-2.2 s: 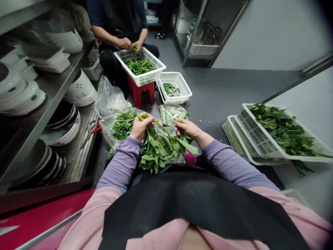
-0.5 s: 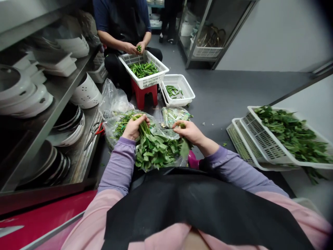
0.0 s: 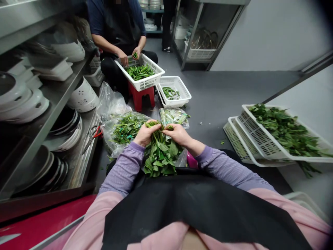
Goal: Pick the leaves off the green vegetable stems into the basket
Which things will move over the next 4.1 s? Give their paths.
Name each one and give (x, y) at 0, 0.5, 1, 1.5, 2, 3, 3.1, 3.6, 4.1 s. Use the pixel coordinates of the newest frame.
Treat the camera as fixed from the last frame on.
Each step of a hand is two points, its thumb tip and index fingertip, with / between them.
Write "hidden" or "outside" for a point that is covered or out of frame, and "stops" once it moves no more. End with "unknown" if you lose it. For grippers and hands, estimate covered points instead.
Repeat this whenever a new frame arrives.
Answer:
bunch of leafy green stems: (159, 149) (159, 150) (152, 146) (157, 153) (160, 153) (161, 152) (161, 152) (160, 154) (162, 152)
handful of picked green leaves: (174, 141) (177, 145) (194, 137) (192, 157) (187, 160) (182, 151) (182, 156) (176, 157) hidden
left hand: (197, 124)/(194, 123) (199, 127)/(197, 124) (189, 121)/(187, 119) (202, 133)/(204, 130) (205, 135)/(202, 132) (203, 129)/(198, 129) (203, 128)/(198, 129) (200, 127)/(194, 130) (206, 129)/(199, 130)
right hand: (199, 131)/(201, 132) (201, 129)/(203, 131) (224, 117)/(225, 119) (206, 139)/(209, 142) (206, 141)/(206, 144) (212, 132)/(213, 135) (207, 136)/(208, 139) (203, 142)/(204, 144) unknown

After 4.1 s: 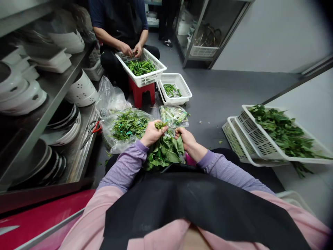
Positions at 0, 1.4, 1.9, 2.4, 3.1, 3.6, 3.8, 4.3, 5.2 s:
bunch of leafy green stems: (162, 148) (136, 127) (161, 116) (196, 117) (168, 147) (160, 151) (160, 152) (157, 152) (160, 146)
handful of picked green leaves: hidden (187, 139) (243, 112) (295, 105) hidden hidden hidden hidden hidden
handful of picked green leaves: hidden hidden hidden hidden hidden hidden hidden (186, 145) (183, 159)
left hand: (207, 126)/(200, 127) (190, 118)/(187, 115) (177, 117)/(173, 118) (206, 115)/(204, 114) (198, 119)/(198, 121) (188, 116)/(188, 120) (191, 116)/(192, 121) (198, 122)/(196, 120) (201, 126)/(201, 124)

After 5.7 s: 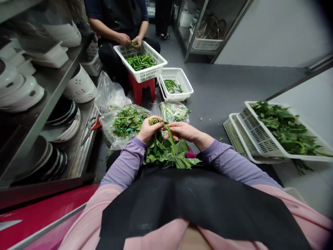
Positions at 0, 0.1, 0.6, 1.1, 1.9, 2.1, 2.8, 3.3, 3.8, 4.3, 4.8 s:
bunch of leafy green stems: (160, 144) (160, 145) (159, 144) (158, 143) (132, 129) (135, 131) (160, 145) (158, 146) stops
handful of picked green leaves: (182, 156) (180, 154) (179, 154) (180, 152) (182, 140) (182, 137) (177, 140) (181, 141) (178, 138) (176, 144) (181, 148)
left hand: (201, 122)/(199, 121) (202, 123)/(199, 122) (199, 120)/(195, 120) (197, 120)/(195, 120) (190, 122)/(188, 117) (175, 112)/(170, 108) (197, 118)/(198, 119) (201, 123)/(197, 122) (189, 118)/(190, 118) (191, 119)/(191, 118) (196, 120)/(197, 118)
right hand: (204, 128)/(199, 129) (203, 130)/(202, 133) (207, 125)/(207, 127) (204, 131)/(204, 135) unknown

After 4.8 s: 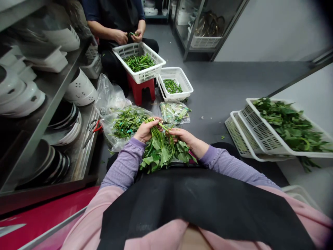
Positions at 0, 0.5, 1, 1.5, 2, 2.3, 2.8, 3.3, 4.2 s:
bunch of leafy green stems: (157, 146) (157, 145) (148, 140) (153, 141) (159, 146) (160, 147) (155, 148) stops
handful of picked green leaves: (182, 149) (179, 147) (176, 144) (180, 141) (175, 143) (177, 142) (181, 129) (183, 145) (183, 143)
left hand: (196, 121)/(196, 119) (197, 122)/(194, 123) (184, 117)/(181, 115) (183, 114)/(183, 114) (195, 118)/(193, 119) (199, 123)/(195, 122) (195, 123)/(194, 123) (200, 123)/(200, 122) (193, 118)/(193, 119)
right hand: (204, 131)/(204, 133) (206, 131)/(208, 136) (209, 128)/(212, 132) (207, 128)/(208, 127) (200, 129)/(199, 129) (204, 126)/(203, 127) (219, 112)/(218, 112) (207, 129)/(205, 131) (212, 132)/(209, 133)

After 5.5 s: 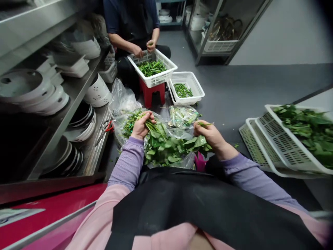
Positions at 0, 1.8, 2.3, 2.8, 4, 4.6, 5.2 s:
bunch of leafy green stems: (157, 139) (171, 121) (179, 115) (195, 112) (171, 150) (162, 148) (164, 149)
handful of picked green leaves: (198, 142) (191, 127) (317, 98) hidden hidden hidden hidden
handful of picked green leaves: hidden hidden hidden hidden (190, 144) (186, 148) (184, 150)
left hand: (185, 113)/(186, 114) (220, 137)/(219, 137) (188, 118)/(186, 116) (203, 111)/(200, 110) (212, 132)/(211, 130) (206, 127)/(208, 127) (205, 125)/(203, 127)
right hand: (227, 126)/(227, 128) (231, 125)/(228, 129) outside unknown

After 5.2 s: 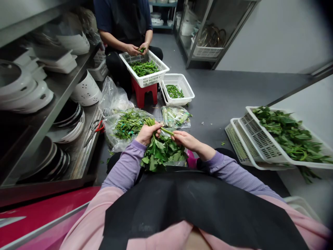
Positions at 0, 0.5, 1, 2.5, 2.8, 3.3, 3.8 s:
bunch of leafy green stems: (157, 148) (139, 131) (158, 146) (162, 150) (162, 151) (160, 150) (158, 150)
handful of picked green leaves: (177, 149) (179, 145) (171, 142) (174, 151) (177, 153) (180, 151) (182, 149)
left hand: (198, 123)/(196, 125) (179, 114)/(175, 115) (199, 122)/(198, 126) (201, 124)/(199, 126) (202, 125)/(200, 127) (203, 128)/(201, 129) (204, 131)/(201, 133)
right hand: (209, 134)/(209, 140) (216, 134)/(215, 138) (199, 133)/(199, 132) (198, 137)/(199, 138) (199, 138)/(202, 139) (206, 137)/(208, 137) (206, 136)/(204, 137)

